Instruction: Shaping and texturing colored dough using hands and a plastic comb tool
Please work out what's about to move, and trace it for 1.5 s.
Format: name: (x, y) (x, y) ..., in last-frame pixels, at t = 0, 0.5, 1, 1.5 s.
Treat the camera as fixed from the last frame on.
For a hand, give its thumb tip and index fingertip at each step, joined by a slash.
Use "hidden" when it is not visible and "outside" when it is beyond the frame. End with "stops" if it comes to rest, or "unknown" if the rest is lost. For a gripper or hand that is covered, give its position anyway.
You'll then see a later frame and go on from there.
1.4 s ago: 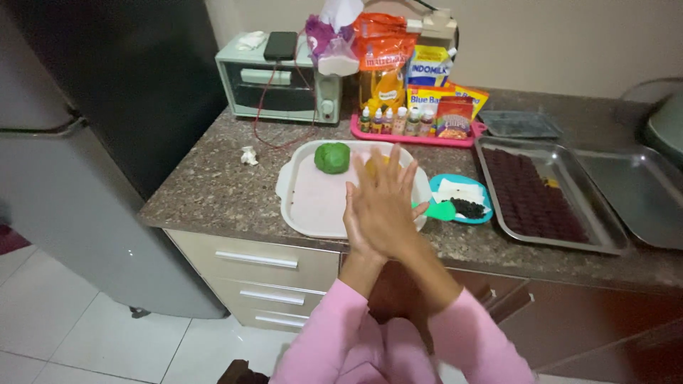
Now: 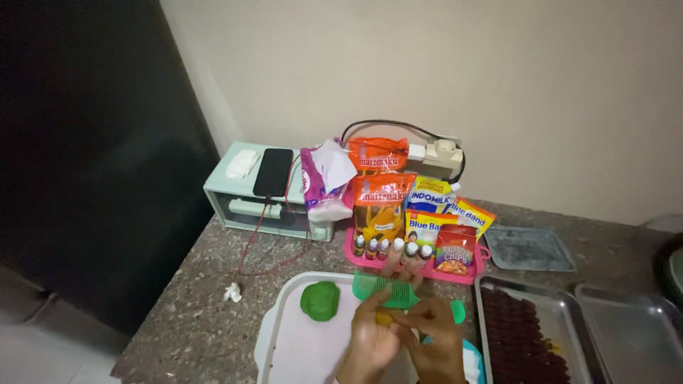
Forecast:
green plastic comb: (401, 295) outside outside outside
small yellow dough piece: (383, 318) outside outside outside
left hand: (389, 291)/(407, 275) outside/(362, 358) outside outside
right hand: (392, 326)/(394, 317) outside outside outside

